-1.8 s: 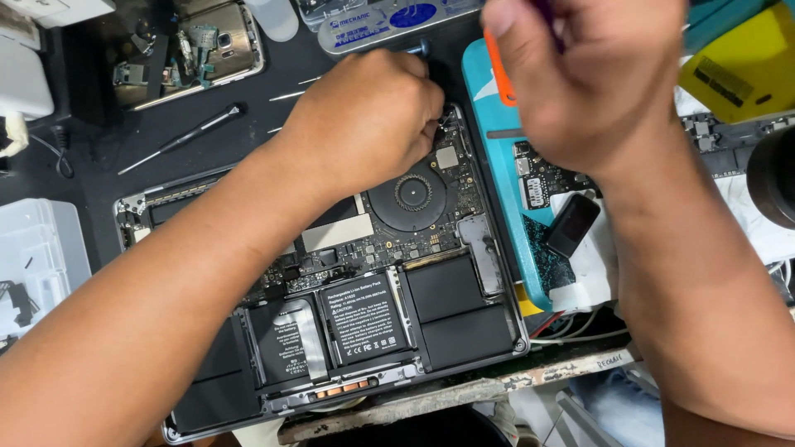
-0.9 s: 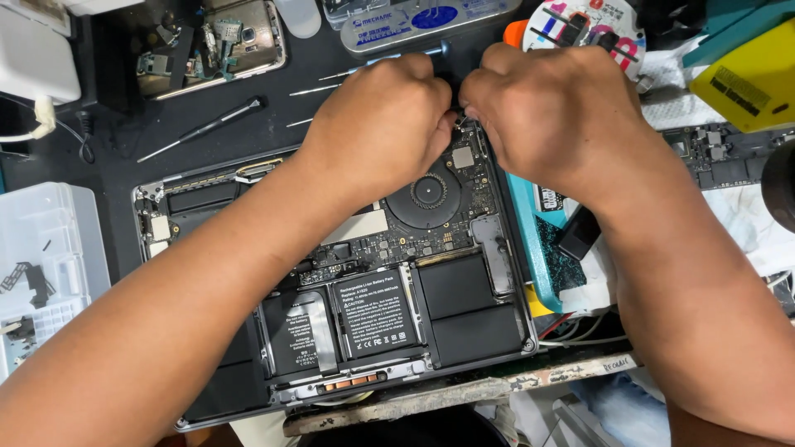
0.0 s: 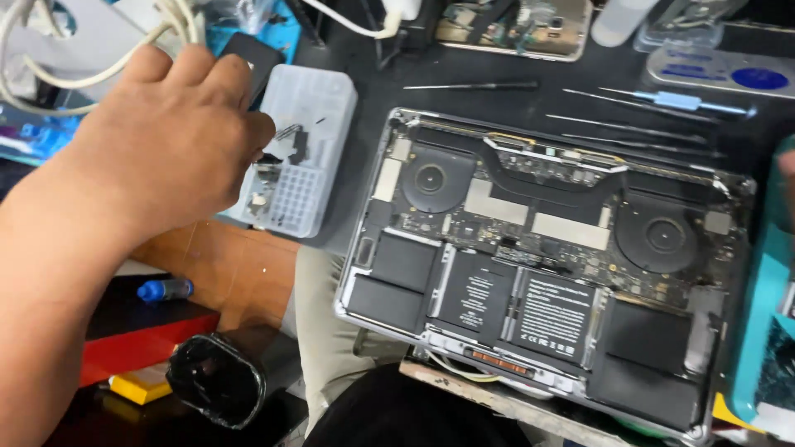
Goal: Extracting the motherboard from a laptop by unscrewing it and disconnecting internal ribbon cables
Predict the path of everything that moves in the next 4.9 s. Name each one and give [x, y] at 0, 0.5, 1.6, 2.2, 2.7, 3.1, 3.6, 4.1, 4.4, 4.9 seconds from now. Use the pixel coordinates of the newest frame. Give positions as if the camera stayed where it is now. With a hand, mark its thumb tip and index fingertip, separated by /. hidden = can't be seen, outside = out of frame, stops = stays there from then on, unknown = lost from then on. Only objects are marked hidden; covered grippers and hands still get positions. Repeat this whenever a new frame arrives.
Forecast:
purple-handled screwdriver: hidden hidden [745, 140] [673, 126] [625, 116] stops
black precision screwdriver: [479, 86] [479, 86] [514, 82] outside outside outside outside outside stops
left hand: [230, 147]/[237, 148] [259, 153]/[236, 146] [487, 88]/[473, 78] [774, 161]/[794, 130] outside outside outside outside outside outside/[767, 187]

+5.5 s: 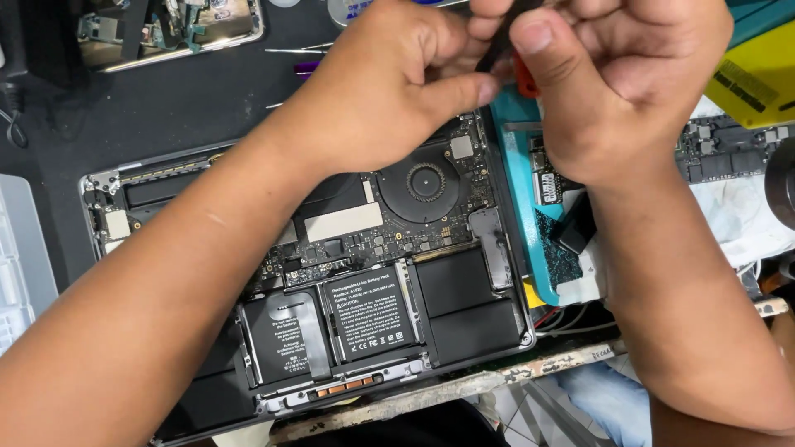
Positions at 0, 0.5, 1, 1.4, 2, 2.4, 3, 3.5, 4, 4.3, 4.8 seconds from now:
black precision screwdriver: [501, 42] [500, 50] [486, 46] [550, 21] [608, 24] [631, 25] [575, 24] hidden hidden hidden hidden
left hand: [503, 89]/[482, 93] [426, 89]/[451, 85] [435, 115]/[449, 103] [342, 88]/[302, 109] outside [50, 334]/[57, 310] [421, 117]/[447, 122] [429, 120]/[428, 135] [451, 131]/[466, 105] [463, 128]/[477, 91] [457, 120]/[478, 106]
right hand: [519, 4]/[522, 16] [489, 28]/outside [505, 28]/outside outside unknown

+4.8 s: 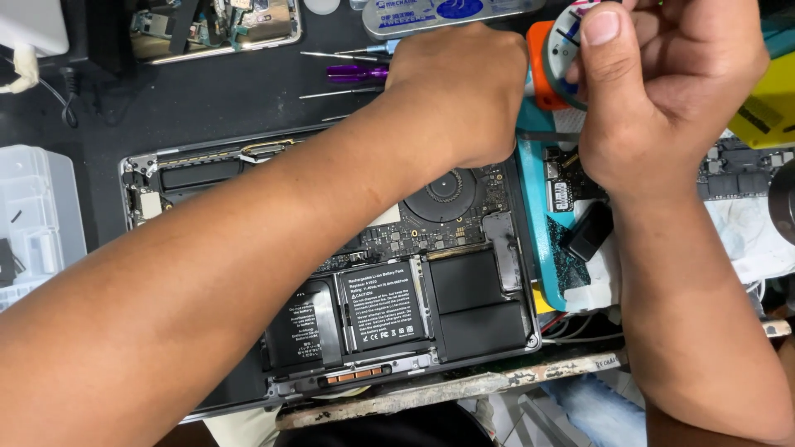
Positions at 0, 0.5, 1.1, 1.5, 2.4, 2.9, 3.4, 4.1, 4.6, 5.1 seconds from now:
black precision screwdriver: hidden hidden [550, 98] [536, 118] [504, 127] [514, 115] [521, 94] [514, 103] stops
laptop motherboard: [376, 223] [376, 223] [376, 223] [376, 223] [376, 223] [312, 211] [272, 229] [293, 225] stops
left hand: [472, 123]/[492, 111] [473, 118]/[496, 97] [488, 137]/[490, 99] [481, 103]/[491, 93] unknown
right hand: [603, 6]/[622, 8] [615, 5]/[626, 10] [529, 128]/[528, 129] [520, 149]/[545, 152] [483, 142]/[493, 109] [487, 129]/[495, 102] [497, 128]/[499, 106] [496, 133]/[496, 111] [497, 130]/[495, 110] [498, 132]/[499, 116]

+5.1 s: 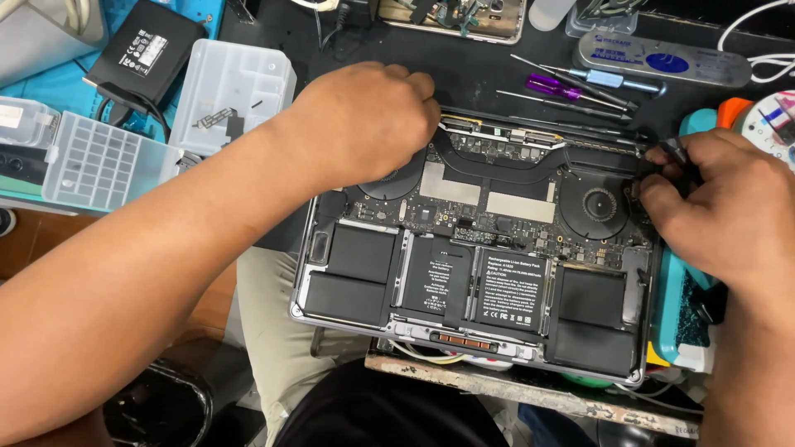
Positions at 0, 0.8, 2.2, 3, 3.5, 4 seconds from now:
black precision screwdriver: [682, 163] [683, 163] [690, 159] [694, 159] [701, 157] [700, 155]
left hand: [399, 129]/[401, 127] [392, 112]/[398, 125] [322, 117]/[361, 95] [334, 239]/[347, 210] [331, 236]/[343, 208] [336, 236]/[335, 214]
right hand: [655, 183]/[660, 170] [657, 181]/[660, 162] [653, 173]/[665, 166] [659, 172]/[667, 159] [662, 169]/[672, 153] [686, 170]/[661, 156]

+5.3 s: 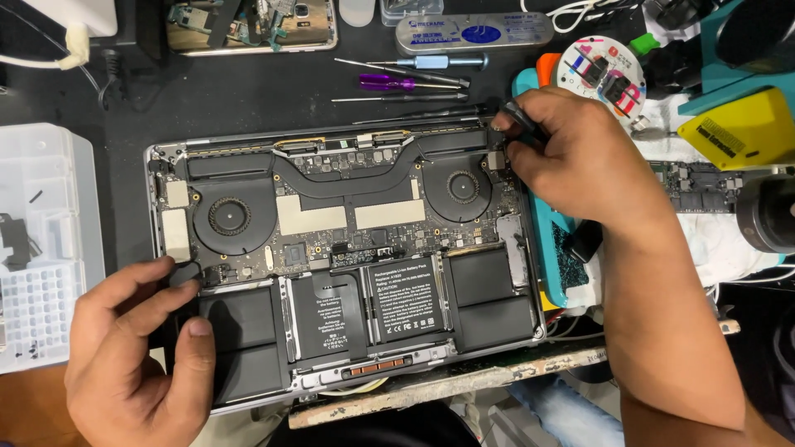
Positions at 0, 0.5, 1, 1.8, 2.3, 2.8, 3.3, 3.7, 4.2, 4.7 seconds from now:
black precision screwdriver: [524, 123] [529, 116] [527, 115] [520, 112] [521, 116] [541, 127] [531, 205] [542, 177] [538, 175] [547, 166]
laptop motherboard: [350, 214] [352, 213] [351, 215] [352, 213] [469, 234] [458, 235] [384, 247] stops
left hand: [195, 313]/[187, 286] [197, 312]/[187, 286] [198, 314]/[189, 287] [210, 300]/[199, 268] [423, 215]/[440, 208] [409, 214]/[449, 197] [402, 207]/[417, 215] [399, 206]/[413, 212] [406, 210]/[420, 212] [422, 198]/[417, 219]
right hand: [516, 148]/[503, 131] [516, 154]/[507, 136] [493, 163]/[507, 138] [495, 161]/[517, 138] [501, 164]/[514, 140] [523, 172]/[516, 145] [516, 242]/[496, 205] [522, 194]/[521, 189] [523, 199]/[505, 186] [538, 191]/[515, 177]

